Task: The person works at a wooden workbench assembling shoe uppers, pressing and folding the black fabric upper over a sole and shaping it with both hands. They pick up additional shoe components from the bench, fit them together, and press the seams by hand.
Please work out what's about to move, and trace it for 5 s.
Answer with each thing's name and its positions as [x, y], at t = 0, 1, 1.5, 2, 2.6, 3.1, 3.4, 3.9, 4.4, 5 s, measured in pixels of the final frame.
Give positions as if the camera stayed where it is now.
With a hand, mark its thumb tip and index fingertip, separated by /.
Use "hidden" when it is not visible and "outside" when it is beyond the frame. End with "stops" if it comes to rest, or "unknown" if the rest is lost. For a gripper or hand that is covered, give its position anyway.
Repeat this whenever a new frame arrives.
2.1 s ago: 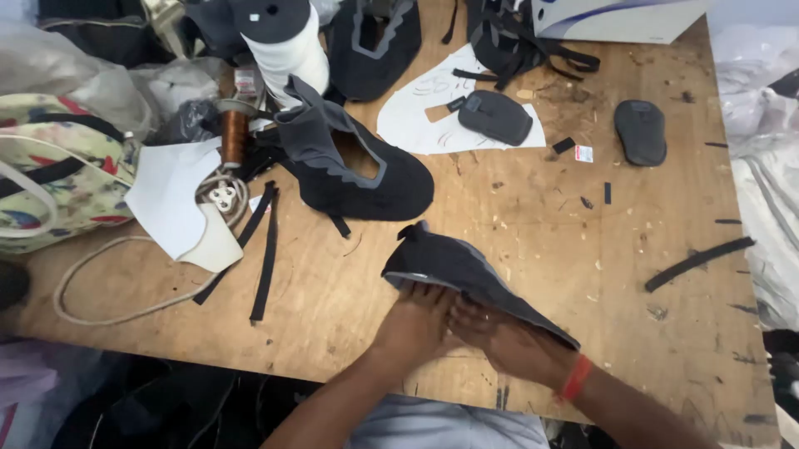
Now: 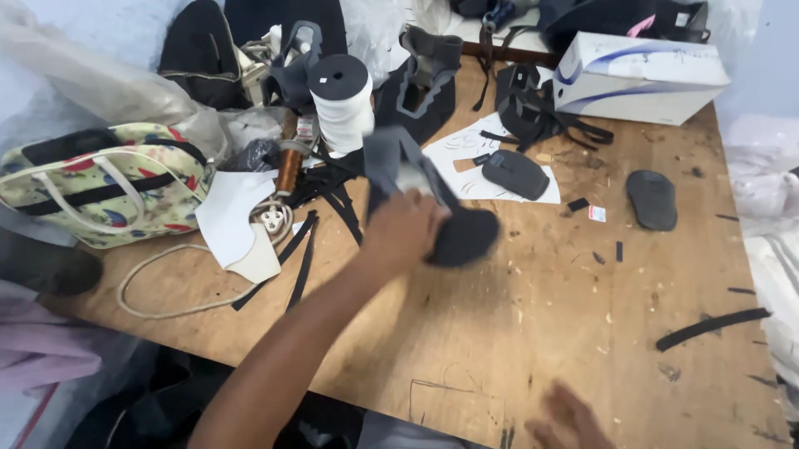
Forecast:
black and grey shoe upper: [427, 200] [490, 397] [478, 298] [453, 298] [484, 272] [484, 288] [465, 271] [483, 261] [479, 262] [472, 305]
left hand: [444, 213]/[425, 210] [416, 287]/[444, 253] [492, 350]/[505, 353] [462, 325]/[461, 289] [457, 310]/[460, 302] [466, 326]/[469, 300] [472, 325]/[471, 295] [471, 326]/[465, 305] [467, 326]/[464, 303] [470, 325]/[476, 297]
right hand: [540, 445]/[560, 413] [566, 429]/[540, 388] [519, 317]/[506, 296] [459, 377]/[438, 360] [481, 303]/[480, 282] [491, 312]/[493, 308] [463, 302]/[464, 301] [473, 282]/[466, 271] [467, 276]/[468, 263] [472, 312]/[465, 297]

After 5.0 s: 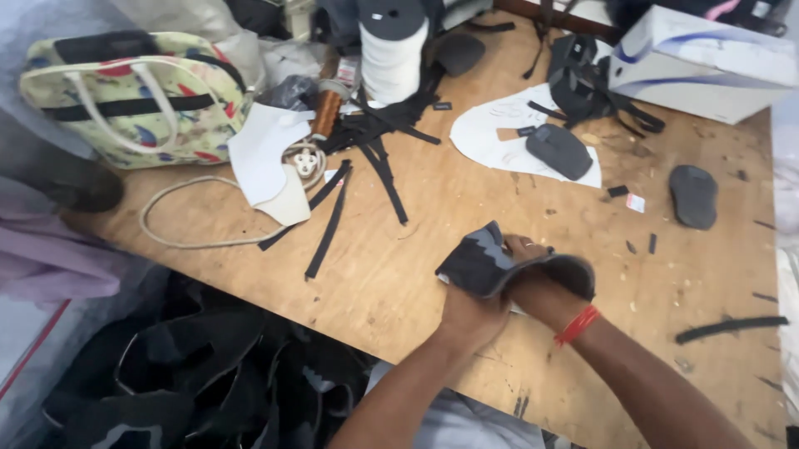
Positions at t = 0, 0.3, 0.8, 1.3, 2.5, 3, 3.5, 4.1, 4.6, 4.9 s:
black and grey shoe upper: [509, 264] [524, 272] [519, 272] [512, 232] [499, 266] [508, 282] [510, 280] [521, 276] [496, 245] [437, 256]
left hand: [506, 283]/[516, 257] [519, 287]/[528, 264] [522, 300]/[537, 270] [499, 262]/[513, 256] [491, 273]/[489, 272] [495, 306]/[496, 281] [486, 328]/[484, 321] [485, 328]/[487, 324] [495, 286]/[492, 286] [449, 273]/[453, 266]
right hand: [499, 273]/[492, 257] [517, 292]/[508, 269] [511, 292]/[505, 264] [525, 302]/[508, 273] [512, 305]/[500, 273] [522, 312]/[512, 284] [521, 300]/[520, 290] [543, 302]/[532, 288] [485, 304]/[484, 280] [482, 278]/[477, 259]

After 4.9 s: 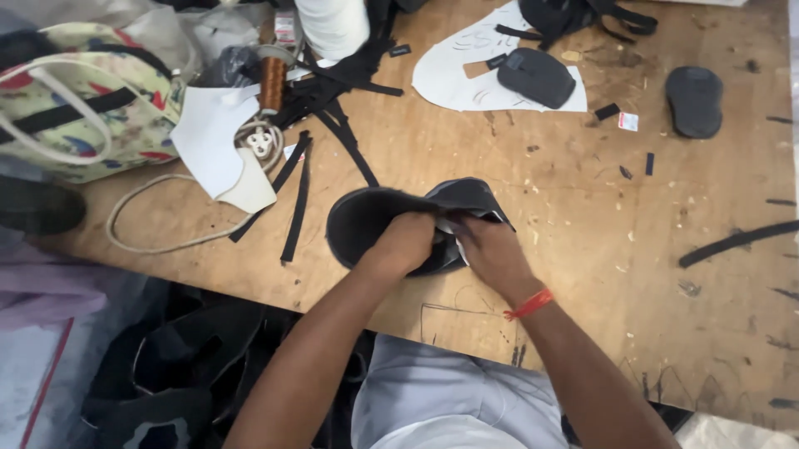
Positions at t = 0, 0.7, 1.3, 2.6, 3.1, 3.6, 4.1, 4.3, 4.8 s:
black and grey shoe upper: [415, 218] [437, 223] [444, 213] [464, 221] [425, 236] [487, 214] [497, 218] stops
left hand: [430, 233]/[435, 225] [454, 233]/[466, 210] [465, 229]/[467, 223] [452, 288]/[452, 258] [465, 278]/[470, 245] [467, 255]/[459, 218] [461, 228]/[460, 196] [450, 234]/[455, 213] [451, 233]/[456, 213]
right hand: [462, 236]/[455, 216] [473, 245]/[463, 229] [473, 245]/[475, 242] [454, 249]/[448, 229] [471, 216]/[458, 184] [468, 251]/[451, 236] [492, 226]/[488, 218] [498, 237]/[486, 214] [485, 237]/[482, 204]

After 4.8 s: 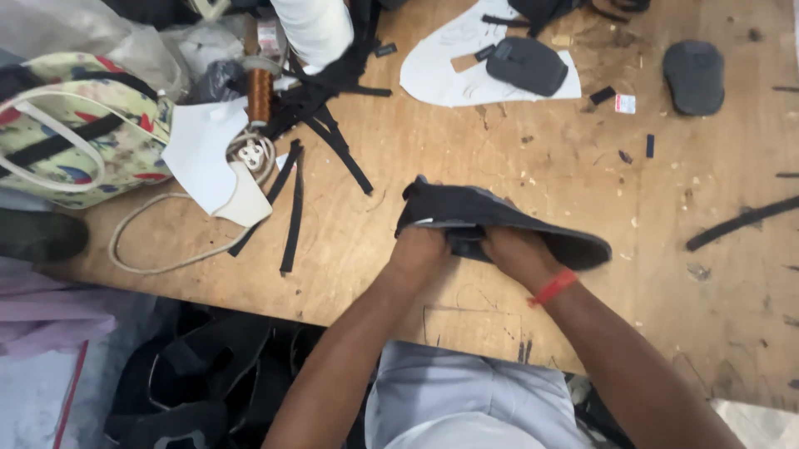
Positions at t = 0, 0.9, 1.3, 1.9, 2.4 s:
black and grey shoe upper: [492, 218] [494, 230] stops
left hand: [447, 238]/[451, 218] [452, 268]/[455, 248] [457, 276]/[454, 254] [499, 299]/[482, 236] [495, 336]/[482, 272]
right hand: [481, 240]/[476, 208] [489, 232]/[487, 212] [504, 251]/[495, 234] [507, 290]/[479, 286] [468, 268]/[456, 256]

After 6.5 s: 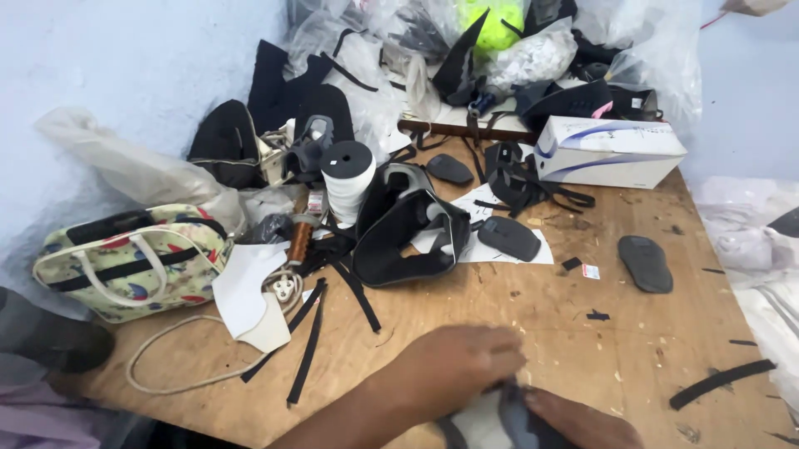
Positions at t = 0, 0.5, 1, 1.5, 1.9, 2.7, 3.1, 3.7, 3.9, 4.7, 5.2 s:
black and grey shoe upper: [499, 418] [474, 357] [476, 330] [491, 331] [490, 337] [485, 310] [496, 304] [476, 334] [481, 334] [470, 318] [474, 342]
right hand: [557, 437]/[541, 400] [522, 384]/[513, 357] [501, 361]/[487, 337] [500, 361]/[499, 342] [502, 359]/[500, 354] [476, 328]/[479, 327] [487, 337]/[499, 338] [484, 344]/[476, 323] [487, 349]/[476, 329] [499, 382]/[482, 354] [487, 361]/[479, 340]

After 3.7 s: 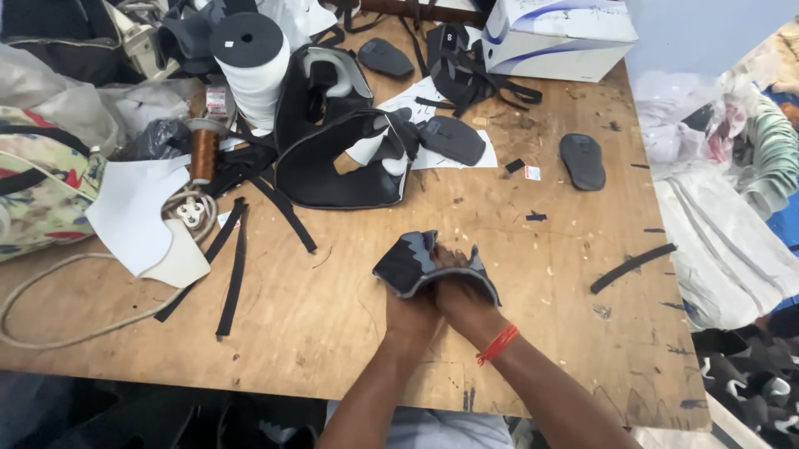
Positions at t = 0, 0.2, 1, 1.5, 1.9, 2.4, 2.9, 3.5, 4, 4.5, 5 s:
black and grey shoe upper: [431, 268] [437, 268] [424, 250] [430, 276] [427, 267] [416, 271] [427, 257] [441, 281] [445, 271] [439, 270] [374, 273]
left hand: [444, 278]/[443, 254] [446, 287]/[451, 259] [415, 265]/[418, 258] [404, 323]/[411, 305] [414, 307]/[423, 278] [408, 308]/[411, 276] [415, 285]/[419, 266] [429, 312]/[433, 285] [419, 327]/[424, 319] [458, 319]/[461, 309] [390, 286]/[396, 269]
right hand: [439, 277]/[431, 257] [442, 282]/[430, 262] [453, 311]/[436, 286] [443, 294]/[434, 274] [443, 308]/[430, 279] [433, 305]/[422, 273] [442, 298]/[438, 277] [450, 306]/[438, 276] [459, 282]/[454, 264] [424, 303]/[421, 281] [417, 280]/[414, 272]

